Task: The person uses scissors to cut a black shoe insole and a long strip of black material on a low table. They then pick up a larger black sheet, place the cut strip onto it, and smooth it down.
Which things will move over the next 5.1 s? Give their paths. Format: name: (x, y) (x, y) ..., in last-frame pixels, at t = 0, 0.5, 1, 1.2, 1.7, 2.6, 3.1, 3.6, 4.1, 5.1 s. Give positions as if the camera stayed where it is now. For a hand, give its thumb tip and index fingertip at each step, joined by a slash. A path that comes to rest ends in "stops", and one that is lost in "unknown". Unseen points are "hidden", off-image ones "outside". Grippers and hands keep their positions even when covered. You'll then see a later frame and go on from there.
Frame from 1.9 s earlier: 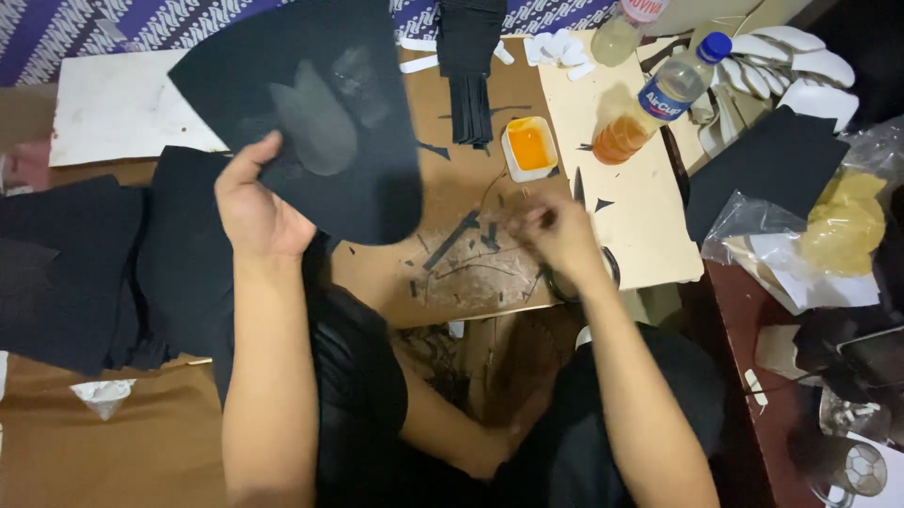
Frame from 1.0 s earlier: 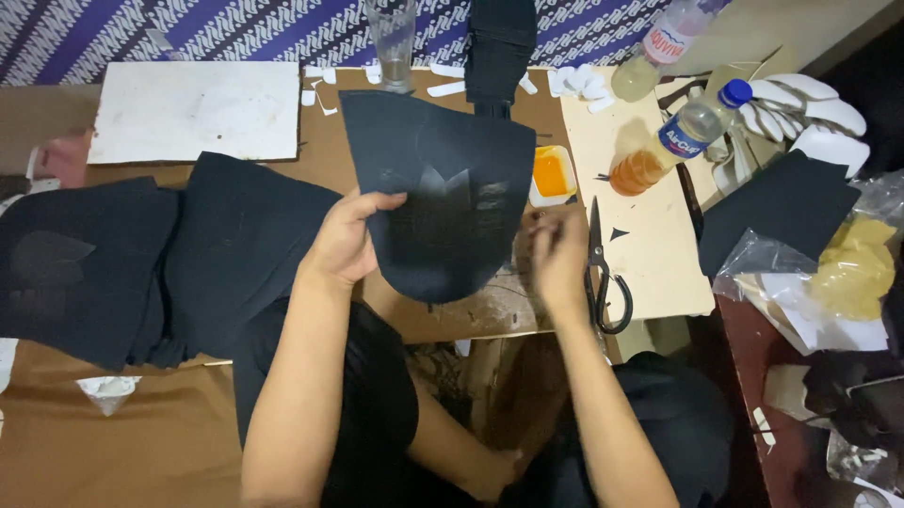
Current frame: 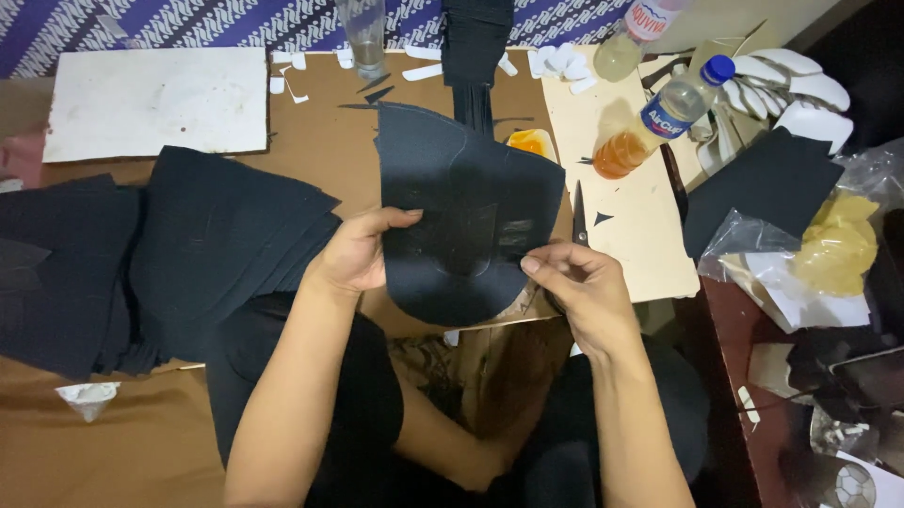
black fabric shoe upper panel: (465, 212) (467, 218) (468, 220) (467, 220) (467, 224) (469, 225) (473, 226) (474, 228) (453, 199) (347, 134)
small black strip: (514, 260) (509, 267) (507, 266) (508, 268) (505, 274) (508, 270) (508, 279) hidden hidden (421, 147)
left hand: (416, 219)/(441, 201) (420, 224)/(444, 208) (416, 224)/(438, 205) (418, 225)/(438, 205) (417, 227)/(439, 205) (415, 223)/(436, 195) (420, 228)/(440, 196) (421, 231)/(438, 200) (392, 209)/(410, 162) (298, 144)/(315, 123)
right hand: (523, 264)/(529, 256) (517, 269)/(526, 259) (514, 264)/(524, 264) (514, 264)/(525, 267) (513, 265)/(528, 270) (511, 269)/(546, 247) (512, 272)/(535, 238) (499, 278)/(521, 248) (482, 242)/(501, 203) (496, 262)/(499, 246)

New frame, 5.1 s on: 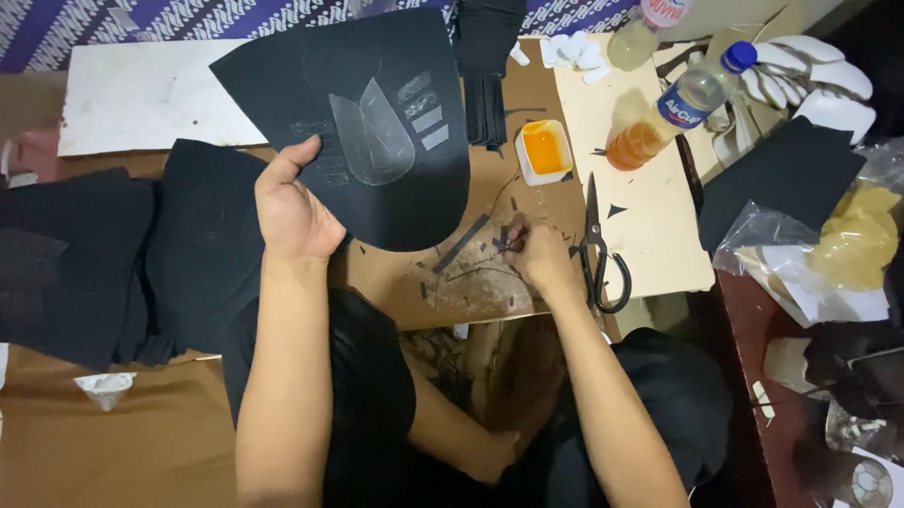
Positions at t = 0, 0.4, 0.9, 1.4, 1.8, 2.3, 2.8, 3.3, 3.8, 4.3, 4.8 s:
black fabric shoe upper panel: (360, 124) (363, 124) (424, 164) (479, 201) (487, 207) (488, 209) (489, 208) (488, 209) (491, 207) (486, 206) (498, 209)
small black strip: (435, 137) (439, 138) (478, 203) (522, 259) (527, 269) (529, 273) (526, 271) (527, 271) (528, 270) (527, 269) (534, 277)
small black strip: hidden (539, 220) (545, 206) (550, 237) (531, 243) (530, 247) (527, 246) (528, 247) (534, 246) (532, 251) (536, 255)
left hand: (312, 136)/(328, 113) (314, 137)/(326, 113) (373, 167)/(383, 133) (430, 212)/(446, 181) (439, 220)/(457, 189) (438, 215)/(453, 181) (440, 216)/(455, 177) (436, 221)/(452, 189) (432, 215)/(448, 190) (432, 211)/(451, 188) (446, 215)/(467, 182)
right hand: (508, 254)/(511, 238) (534, 235)/(533, 221) (555, 214)/(557, 203) (553, 242)/(563, 240) (538, 247)/(550, 253) (536, 245)/(545, 247) (532, 245)/(545, 246) (533, 244)/(554, 249) (551, 237)/(589, 224) (587, 225)/(599, 211) (534, 241)/(575, 206)

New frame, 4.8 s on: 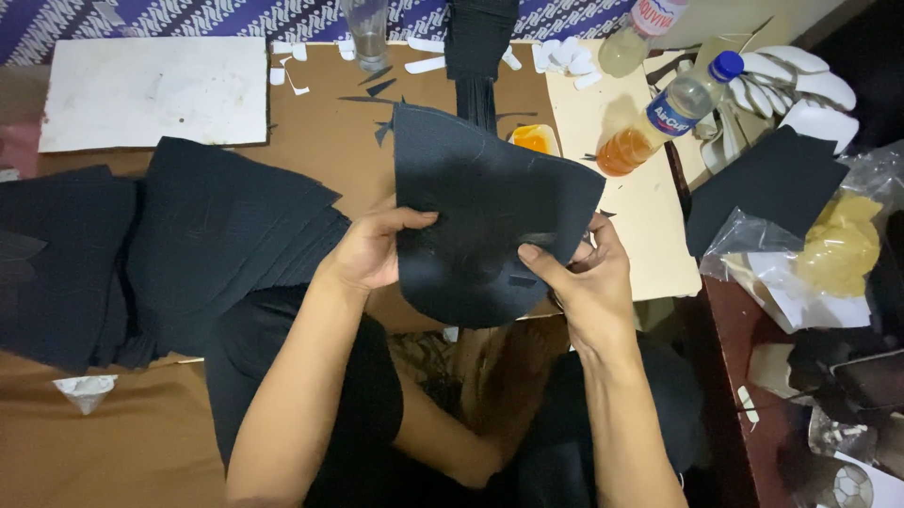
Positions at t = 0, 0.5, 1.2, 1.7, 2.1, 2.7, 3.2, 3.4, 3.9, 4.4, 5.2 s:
black fabric shoe upper panel: (486, 213) (483, 209) (411, 170) (411, 174) (432, 191) (449, 265) (447, 258) stops
small black strip: (521, 282) hidden hidden hidden hidden (470, 298) stops
small black strip: (524, 260) hidden hidden hidden hidden (474, 289) stops
small black strip: hidden hidden hidden hidden hidden (508, 256) (483, 267) stops
left hand: (434, 218)/(456, 186) (429, 219)/(450, 187) (358, 169)/(370, 133) (375, 176)/(367, 134) (396, 198)/(392, 145) (416, 252)/(395, 216) (426, 327)/(456, 280) (428, 325)/(456, 281) (428, 323)/(456, 280) (430, 315)/(455, 280) (452, 296)/(471, 276)
right hand: (521, 246)/(562, 211) (506, 250)/(534, 211) (561, 219)/(577, 191) (498, 241)/(502, 232) (532, 221)/(536, 217) (519, 261)/(525, 253) (487, 270)/(496, 266) (487, 272)/(493, 268) (484, 273)/(490, 269) (487, 274)/(490, 269) (496, 274)/(499, 268)

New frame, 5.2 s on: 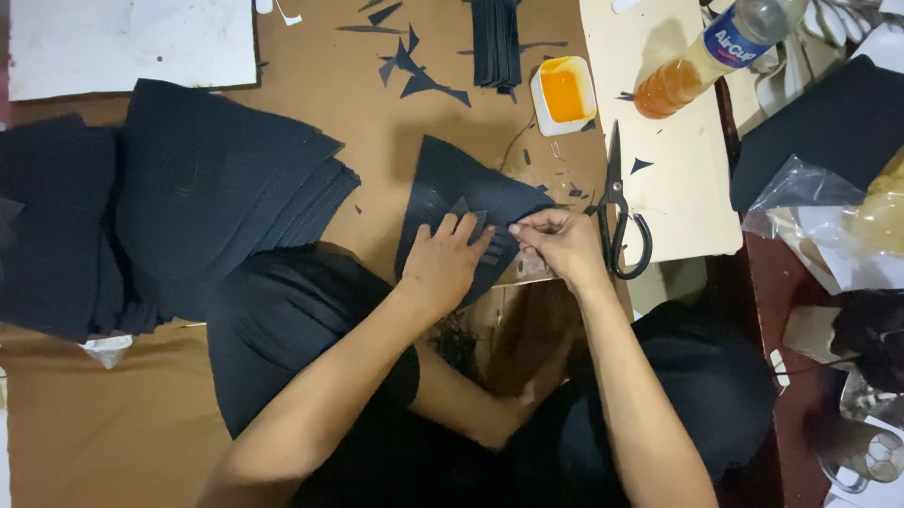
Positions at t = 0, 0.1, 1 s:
right hand: (517, 232)/(520, 225) (519, 233)/(519, 226) (511, 225)/(542, 231)

